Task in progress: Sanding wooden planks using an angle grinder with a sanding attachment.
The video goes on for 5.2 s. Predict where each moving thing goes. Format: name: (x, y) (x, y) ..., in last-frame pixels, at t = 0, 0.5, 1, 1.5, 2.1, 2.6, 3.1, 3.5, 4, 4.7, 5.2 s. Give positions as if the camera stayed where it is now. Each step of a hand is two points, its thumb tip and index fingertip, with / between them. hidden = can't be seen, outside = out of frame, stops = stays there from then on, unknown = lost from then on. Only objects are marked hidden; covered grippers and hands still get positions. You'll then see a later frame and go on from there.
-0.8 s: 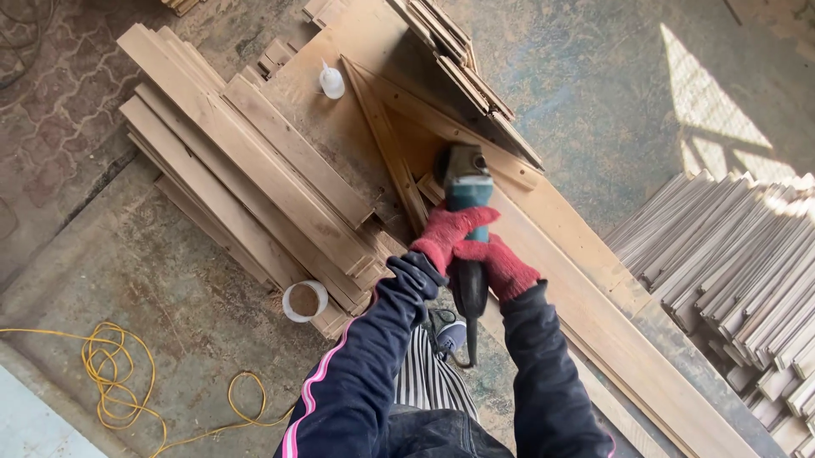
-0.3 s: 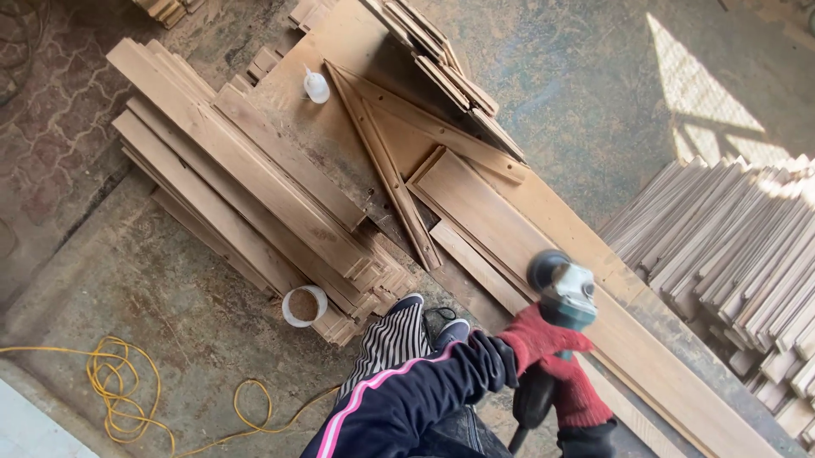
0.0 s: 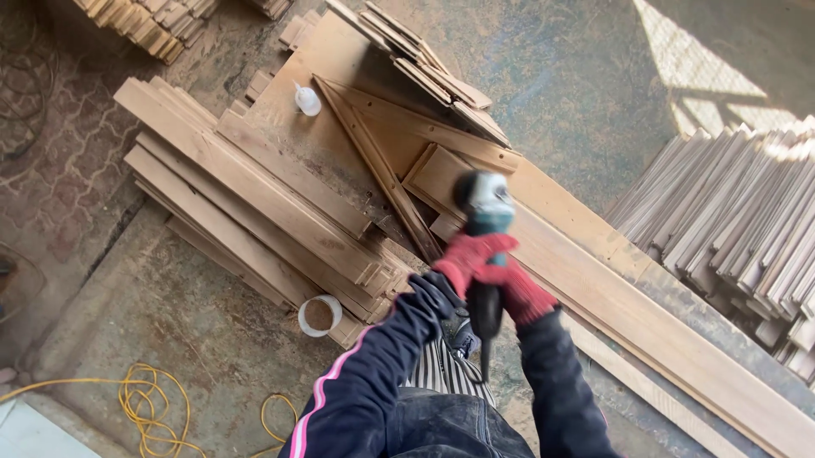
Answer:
teal angle grinder with sanding disc: (486, 242) (487, 243) (535, 264) (629, 318) (618, 321) (611, 316) (587, 318) (611, 331) (642, 357) (529, 257) (650, 337)
left hand: (517, 242)/(500, 231) (509, 251)/(493, 237) (541, 266)/(535, 262) (638, 327)/(629, 312) (631, 328)/(611, 310) (637, 340)/(616, 319) (615, 342)/(594, 316) (635, 357)/(611, 329) (654, 352)/(641, 354) (562, 264)/(517, 241) (663, 362)/(638, 326)
right hand: (469, 275)/(460, 260) (459, 280)/(465, 271) (520, 297)/(520, 290) (606, 337)/(607, 327) (601, 340)/(598, 335) (578, 349)/(578, 340) (549, 359)/(553, 346) (569, 362)/(571, 355) (599, 384)/(599, 375) (509, 309)/(513, 292) (612, 364)/(613, 359)

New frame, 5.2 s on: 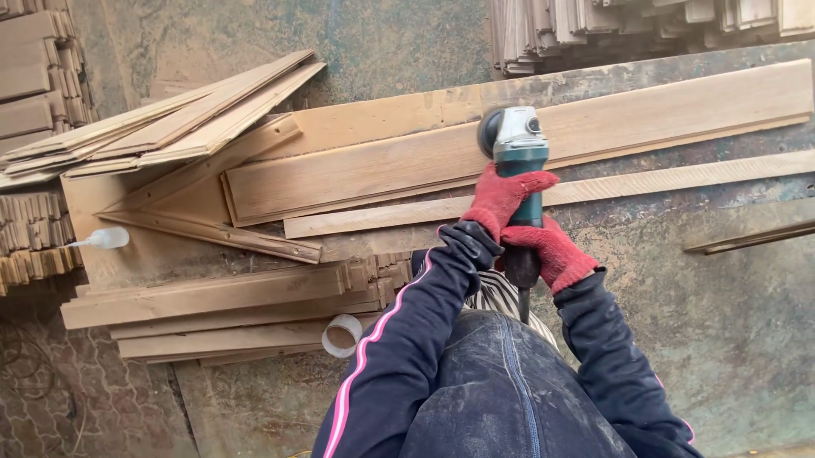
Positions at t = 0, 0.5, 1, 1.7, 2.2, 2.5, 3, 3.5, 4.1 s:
teal angle grinder with sanding disc: (520, 176) (386, 187) (430, 177) (402, 187) (485, 197) (368, 206) (471, 207) (591, 255) (637, 285)
left hand: (553, 182)/(522, 166) (409, 175)/(392, 173) (456, 176)/(438, 165) (431, 180)/(407, 177) (524, 195)/(493, 185) (402, 193)/(378, 190) (458, 211)/(463, 197) (587, 250)/(590, 246) (628, 297)/(638, 283)
right hand: (490, 239)/(502, 226) (390, 251)/(397, 230) (420, 243)/(430, 227) (404, 248)/(414, 232) (463, 265)/(473, 249) (374, 268)/(382, 248) (476, 279)/(450, 257) (554, 353)/(533, 304) (556, 357)/(571, 317)

